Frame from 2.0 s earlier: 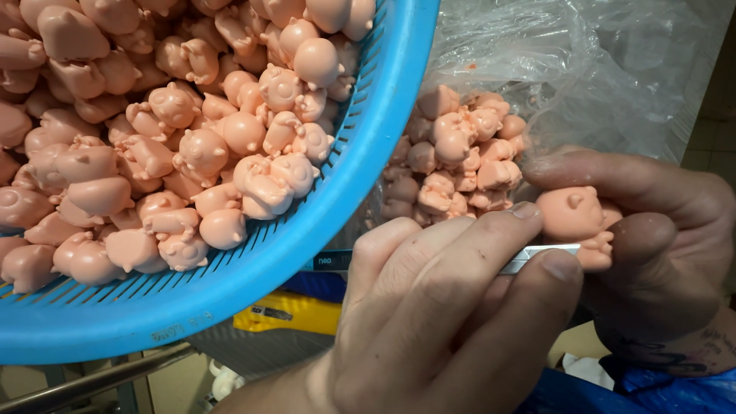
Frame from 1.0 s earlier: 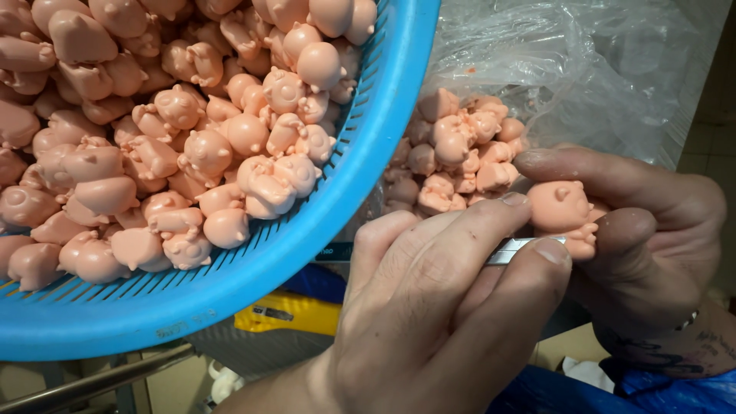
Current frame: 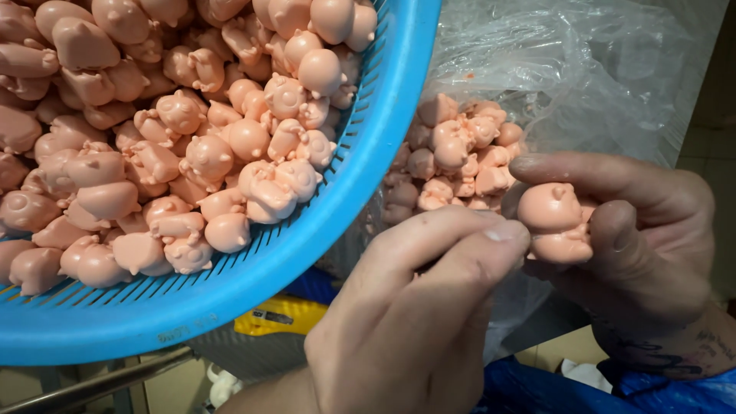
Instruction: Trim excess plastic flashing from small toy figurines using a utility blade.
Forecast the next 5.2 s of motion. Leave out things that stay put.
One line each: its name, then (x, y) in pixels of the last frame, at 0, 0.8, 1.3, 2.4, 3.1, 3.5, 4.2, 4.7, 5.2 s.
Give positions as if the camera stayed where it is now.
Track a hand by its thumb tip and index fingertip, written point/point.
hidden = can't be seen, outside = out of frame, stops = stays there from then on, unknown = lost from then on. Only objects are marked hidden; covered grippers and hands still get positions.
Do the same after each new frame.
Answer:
small pink toy figurine: (555, 223) (554, 196) (556, 223) (531, 219) (534, 219) (537, 218) (536, 212) (532, 214) (536, 220)
thin metal utility blade: hidden (490, 244) (510, 243) (491, 235) (498, 234) (507, 238) (512, 243) (502, 235) (491, 224)
left hand: (510, 258)/(515, 244) (489, 256)/(475, 228) (497, 265)/(493, 231) (484, 253)/(476, 226) (487, 253)/(483, 228) (499, 261)/(493, 233) (502, 267)/(494, 241) (485, 251)/(483, 235) (469, 253)/(469, 220)
right hand: (612, 223)/(526, 169) (610, 168)/(548, 134) (564, 239)/(532, 191) (556, 248)/(530, 184) (562, 249)/(529, 189) (548, 232)/(535, 188) (557, 239)/(537, 181) (555, 251)/(531, 187) (574, 230)/(557, 173)

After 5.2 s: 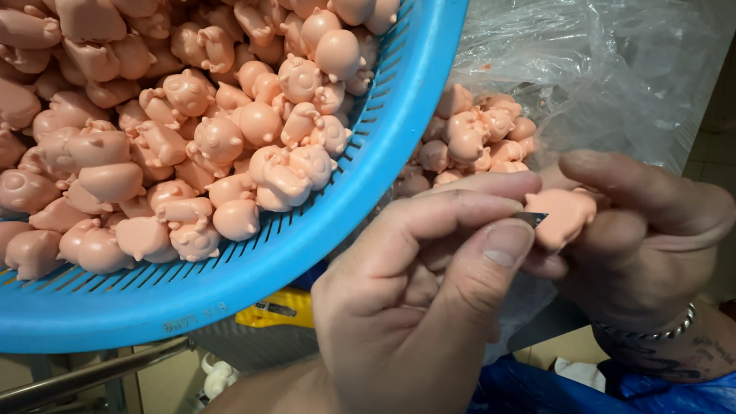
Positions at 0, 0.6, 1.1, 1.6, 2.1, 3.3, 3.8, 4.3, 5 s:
small pink toy figurine: (561, 216) (580, 219) (566, 226) (562, 229) (563, 231) (570, 236) (564, 238) (569, 230) (582, 222)
thin metal utility blade: (528, 219) (542, 238) (534, 234) (528, 232) (538, 243) hidden hidden hidden hidden
left hand: (504, 249)/(502, 214) (524, 260)/(518, 232) (514, 255)/(517, 233) (520, 260)/(520, 231) (516, 256)/(523, 226) (540, 270)/(539, 234) (511, 258)/(516, 241) (544, 275)/(542, 240) (545, 279)/(556, 257)
right hand: (602, 227)/(587, 168) (575, 257)/(595, 170) (572, 240)/(574, 190) (565, 240)/(571, 194) (569, 240)/(570, 194) (559, 257)/(551, 205) (537, 237)/(550, 203) (552, 242)/(559, 193) (561, 239)/(581, 173)

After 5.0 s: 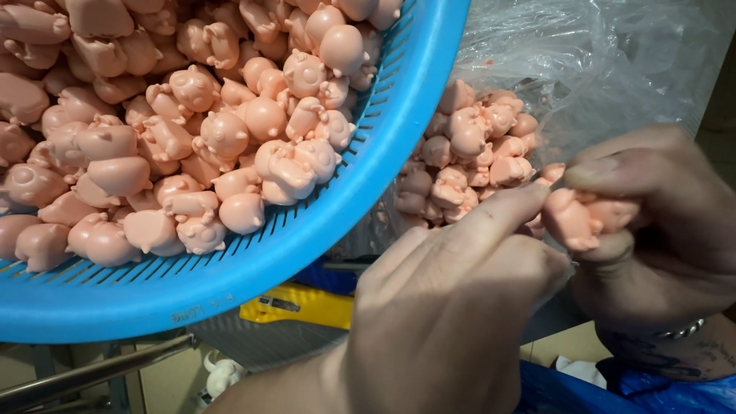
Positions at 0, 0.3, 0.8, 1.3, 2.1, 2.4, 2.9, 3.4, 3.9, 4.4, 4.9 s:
small pink toy figurine: (587, 217) (581, 213) (558, 246) (550, 228) (507, 178) (497, 180) (505, 157) (539, 210) (566, 210) (559, 223) (546, 213)
thin metal utility blade: hidden hidden (492, 286) (443, 235) (406, 243) (397, 245) (424, 170) (486, 233) (512, 234) (516, 236) (508, 222)
left hand: (551, 271)/(562, 250) (528, 259)/(533, 228) (594, 318)/(513, 190) (518, 257)/(459, 127) (366, 315)/(370, 266) (428, 262)/(476, 266) (471, 195)/(465, 123) (458, 259)/(476, 218) (480, 261)/(494, 234) (496, 246)/(498, 204) (488, 233)/(490, 200)
right hand: (565, 235)/(587, 168) (565, 238)/(585, 167) (577, 280)/(570, 208) (565, 265)/(548, 198) (526, 173)/(480, 144) (521, 192)/(505, 155) (538, 196)/(505, 122) (548, 231)/(551, 182) (558, 238)/(578, 161) (538, 239)/(549, 185) (532, 231)/(533, 180)

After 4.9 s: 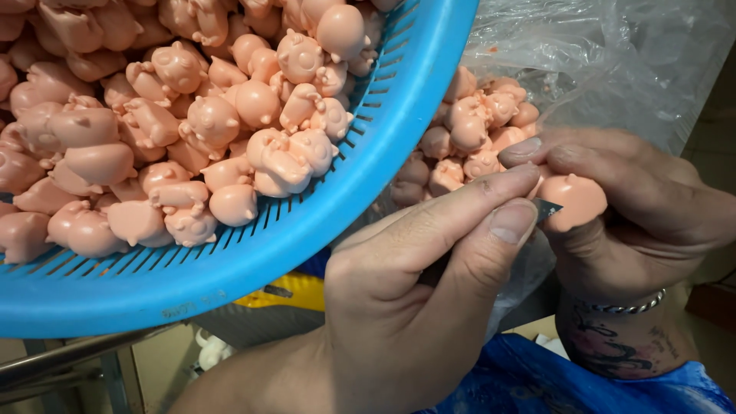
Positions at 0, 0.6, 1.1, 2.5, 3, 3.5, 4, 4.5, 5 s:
small pink toy figurine: (570, 200) (572, 202) (574, 204) (579, 192) (573, 199) (573, 200) (572, 201) (564, 180) (571, 144)
thin metal utility blade: (544, 209) (543, 208) (547, 210) (571, 222) (558, 215) (565, 218) (564, 220) (565, 216) (609, 243)
left hand: (518, 221)/(522, 182) (519, 222)/(528, 183) (525, 228)/(529, 183) (542, 239)/(542, 185) (534, 229)/(534, 187) (534, 233)/(540, 185) (538, 236)/(538, 193) (537, 227)/(536, 161) (575, 256)/(572, 188)
right hand: (552, 220)/(559, 162) (550, 221)/(552, 162) (549, 224)/(555, 163) (556, 213)/(554, 160) (551, 221)/(551, 161) (548, 221)/(558, 157) (547, 221)/(557, 157) (549, 214)/(555, 145) (550, 183)/(589, 115)

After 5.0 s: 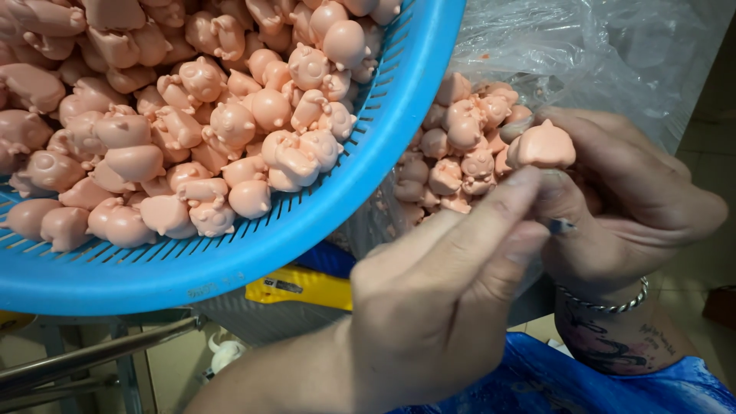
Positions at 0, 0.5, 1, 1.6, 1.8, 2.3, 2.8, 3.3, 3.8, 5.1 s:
small pink toy figurine: (543, 147) (564, 170) (575, 208) (594, 206) (595, 211) (591, 217) (588, 219) (592, 220) (594, 226) (586, 217)
thin metal utility blade: (559, 227) (552, 229) (546, 231) (534, 245) (535, 243) (524, 246) (521, 247) (526, 249) (506, 233) (508, 233)
left hand: (532, 240)/(527, 181) (518, 242)/(519, 202) (526, 250)/(524, 215) (580, 264)/(572, 240) (581, 268)/(579, 239) (582, 257)/(572, 239) (584, 266)/(577, 238) (584, 281)/(579, 247) (551, 263)/(563, 233) (562, 246)/(551, 227)
right hand: (527, 183)/(557, 121) (567, 197)/(563, 135) (628, 210)/(571, 165) (602, 238)/(561, 177) (612, 243)/(558, 183) (612, 249)/(563, 191) (602, 253)/(558, 198) (608, 255)/(562, 194) (594, 251)/(561, 200) (593, 241)/(561, 180)

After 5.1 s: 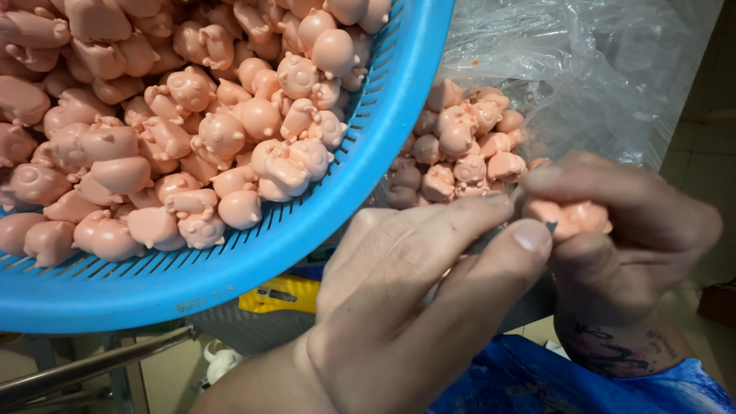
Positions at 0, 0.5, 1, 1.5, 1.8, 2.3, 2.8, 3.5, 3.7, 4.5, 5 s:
small pink toy figurine: (569, 219) (550, 242) (566, 220) (559, 213) (558, 218) (544, 214) (534, 211) (536, 210) (535, 209) (537, 210) (542, 206)
thin metal utility blade: (489, 238) (465, 274) (454, 276) (493, 235) (501, 229) (493, 232) (479, 227) (478, 229) (479, 228) (489, 233) (504, 245)
left hand: (542, 249)/(529, 232) (550, 280)/(508, 203) (467, 305)/(467, 232) (490, 266)/(498, 219) (487, 253)/(493, 207) (479, 247)/(469, 207) (468, 243)/(455, 212) (464, 245)/(453, 217) (467, 246)/(449, 218) (477, 248)/(456, 222) (496, 254)/(477, 231)
right hand: (576, 243)/(545, 182) (564, 269)/(544, 213) (559, 249)/(584, 182) (566, 257)/(603, 188) (560, 243)/(595, 177) (542, 250)/(573, 179) (529, 240)/(557, 174) (532, 232)/(554, 172) (528, 238)/(551, 172) (527, 233)/(555, 171) (533, 214)/(562, 166)

